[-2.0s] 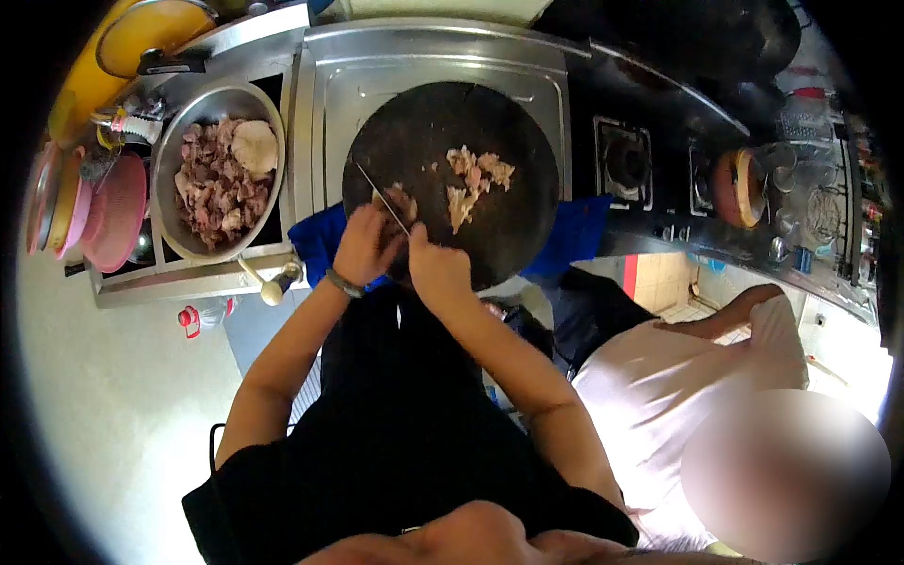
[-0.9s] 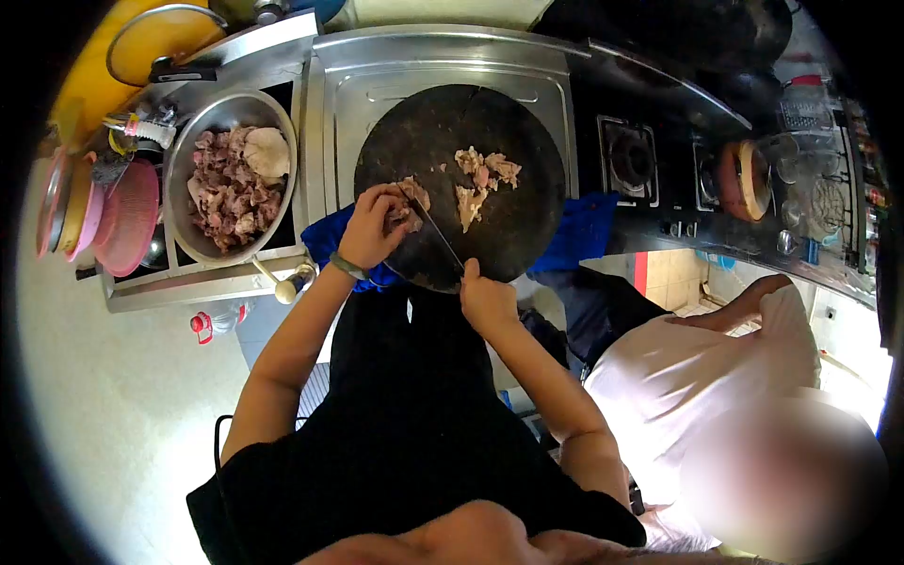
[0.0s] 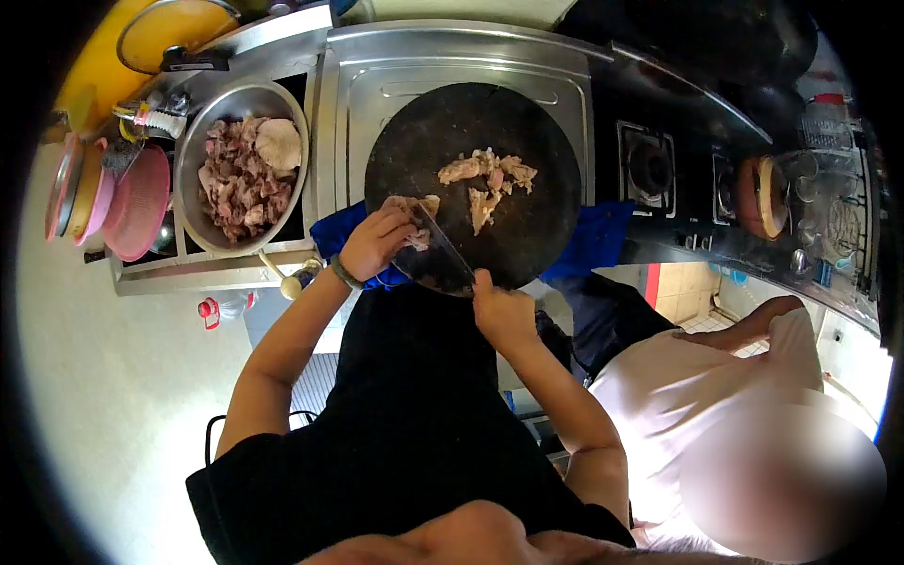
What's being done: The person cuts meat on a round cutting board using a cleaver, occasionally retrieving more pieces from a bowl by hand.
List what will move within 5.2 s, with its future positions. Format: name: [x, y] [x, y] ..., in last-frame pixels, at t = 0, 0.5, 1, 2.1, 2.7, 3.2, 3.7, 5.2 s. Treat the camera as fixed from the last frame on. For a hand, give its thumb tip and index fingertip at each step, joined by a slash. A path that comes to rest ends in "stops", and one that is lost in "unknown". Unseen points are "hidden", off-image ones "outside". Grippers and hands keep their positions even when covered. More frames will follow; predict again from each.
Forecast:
steel cleaver with black handle: [451, 249] [429, 228] [408, 201] [437, 215] [444, 249] [417, 194] [423, 207] [438, 257]
left hand: [404, 244]/[414, 230] [409, 242]/[419, 226] [405, 233]/[414, 219] [408, 231]/[415, 216] [410, 233]/[406, 212] [413, 223]/[408, 208] [415, 223]/[413, 208] [412, 238]/[404, 221]
right hand: [481, 293]/[481, 277] [465, 271]/[464, 260] [444, 238]/[443, 228] [470, 260]/[473, 244] [457, 293]/[470, 278] [441, 248]/[444, 231] [448, 260]/[454, 234] [455, 305]/[468, 294]

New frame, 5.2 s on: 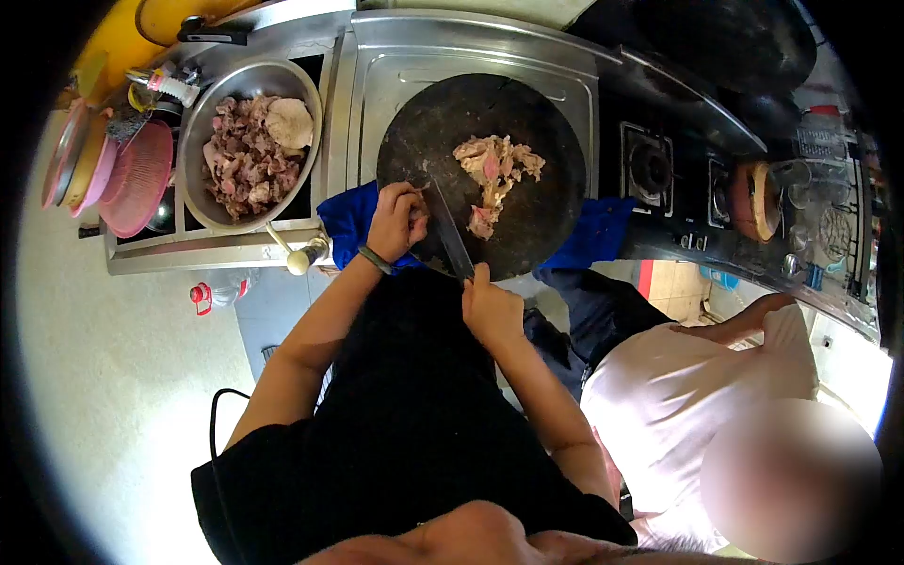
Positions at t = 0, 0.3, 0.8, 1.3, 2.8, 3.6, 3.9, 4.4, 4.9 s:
steel cleaver with black handle: [451, 237] [452, 240] [444, 231] [438, 221] [447, 233] [445, 234] [458, 232] [484, 233] [539, 242]
small chunk of cooked meat: [418, 208] [420, 203] [420, 211] [424, 208] [407, 214] [399, 218] [409, 206] [394, 197] [435, 190]
left hand: [424, 218]/[418, 200] [424, 216]/[416, 198] [422, 216]/[415, 202] [423, 209]/[416, 194] [385, 233]/[398, 223] [391, 234]/[389, 222] [404, 226]/[398, 211] [385, 199]/[383, 193] [434, 209]/[427, 182]
right hand: [466, 285]/[479, 275] [468, 285]/[480, 277] [464, 279]/[472, 265] [453, 263]/[465, 249] [466, 274]/[478, 263] [470, 268]/[479, 258] [473, 272]/[486, 258] [491, 275]/[505, 263] [529, 277]/[535, 274]

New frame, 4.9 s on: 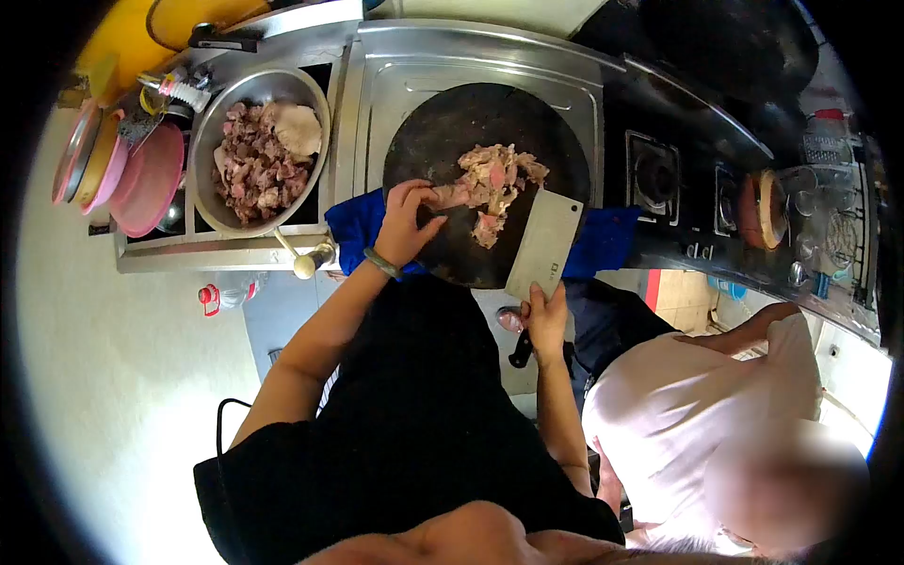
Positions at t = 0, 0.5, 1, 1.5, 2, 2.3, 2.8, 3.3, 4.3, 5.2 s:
steel cleaver with black handle: [542, 250] [560, 197] [536, 216] [494, 200] [488, 180] [336, 129] [316, 101] [512, 206] [475, 186] [475, 185]
pile of sliced meat: [497, 184] [511, 178] [506, 187] [490, 173] [483, 148] [336, 110] [237, 158] [250, 158] hidden hidden
small scrap of meat: hidden hidden hidden hidden hidden [422, 106] [422, 106] [452, 99] hidden hidden
left hand: [438, 217]/[431, 190] [508, 228]/[520, 158] [513, 228]/[521, 171] [513, 210]/[514, 161] [509, 184]/[504, 139] [360, 125]/[328, 82] [249, 137]/[238, 125] [456, 119]/[467, 107] [273, 124]/[271, 115] [198, 135]/[194, 116]
right hand: [532, 285]/[538, 282] [560, 219]/[556, 220] [536, 237]/[530, 243] [489, 225]/[486, 231] [486, 208]/[490, 217] [338, 159]/[346, 161] [322, 140]/[327, 132] [498, 241]/[503, 233] [469, 219]/[475, 217] [472, 220]/[478, 217]

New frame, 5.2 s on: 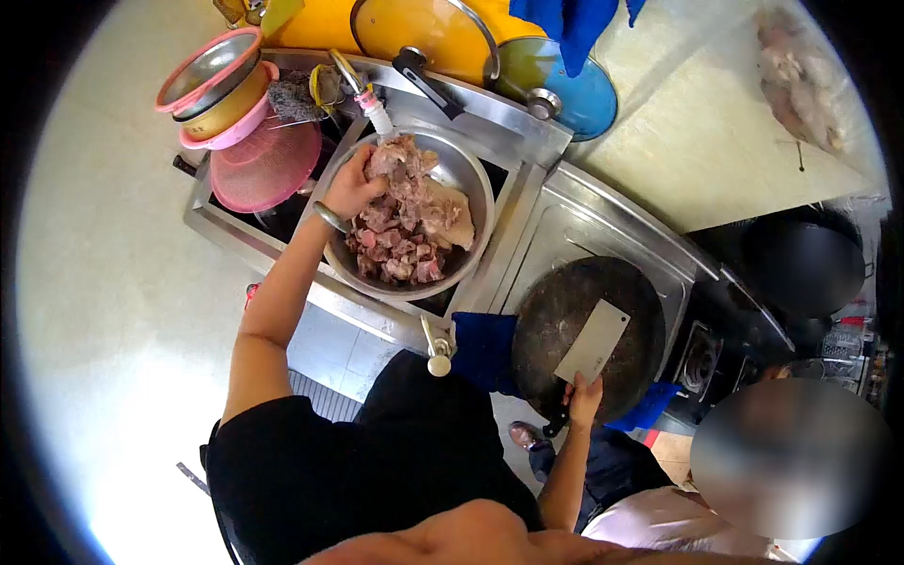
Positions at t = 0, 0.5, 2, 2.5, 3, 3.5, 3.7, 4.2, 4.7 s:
steel cleaver with black handle: [590, 346] [606, 366] [610, 403] [612, 395] [608, 362] [616, 398] [605, 401] [597, 390] [608, 339]
large ragged piece of cooked meat: [403, 181] [546, 263] [577, 354] [575, 350] [576, 350] [580, 350] [577, 347] stops
left hand: [384, 181]/[384, 155] [530, 261]/[531, 236] [589, 365]/[596, 350] [585, 354]/[594, 337] [587, 355]/[600, 345] [596, 361]/[600, 342] [591, 352]/[598, 340] [586, 351]/[594, 336] [583, 350]/[592, 337]
right hand: [579, 373]/[581, 371] [592, 392]/[592, 390] [597, 435]/[605, 430] [597, 428]/[611, 418] [599, 405]/[607, 393] [597, 432]/[609, 427] [590, 433]/[604, 430] [583, 423]/[596, 419] [592, 382]/[604, 372]

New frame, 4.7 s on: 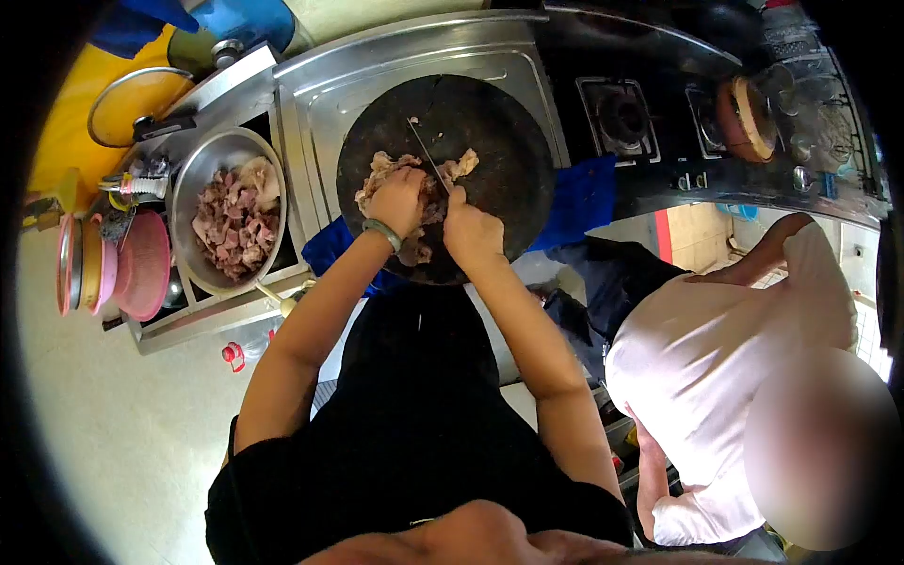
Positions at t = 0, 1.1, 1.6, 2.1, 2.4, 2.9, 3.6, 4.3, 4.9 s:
steel cleaver with black handle: [434, 164] [493, 211] [491, 219] [500, 225] [494, 234] [451, 206] [488, 234] [482, 226] [480, 228]
left hand: [420, 194]/[420, 174] [421, 188]/[409, 185] [431, 218]/[422, 192] [416, 213]/[424, 191] [417, 216]/[420, 193] [419, 218]/[422, 192] [410, 226]/[415, 195] [408, 212]/[404, 200] [413, 215]/[404, 203]
right hand: [454, 219]/[461, 199] [504, 257]/[517, 244] [508, 268]/[520, 253] [517, 276]/[531, 259] [508, 278]/[521, 264] [487, 260]/[488, 245] [495, 278]/[510, 260] [485, 277]/[504, 258] [483, 277]/[503, 261]

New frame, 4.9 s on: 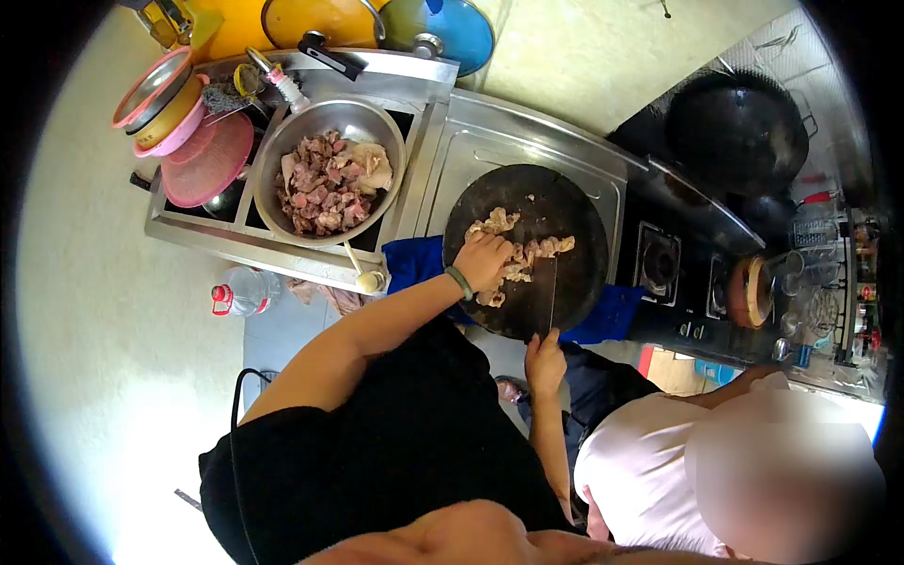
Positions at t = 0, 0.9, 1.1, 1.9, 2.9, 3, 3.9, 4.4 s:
steel cleaver with black handle: [548, 299] [549, 300] [548, 299] [545, 296] [550, 299] [551, 298] [525, 288] [522, 283]

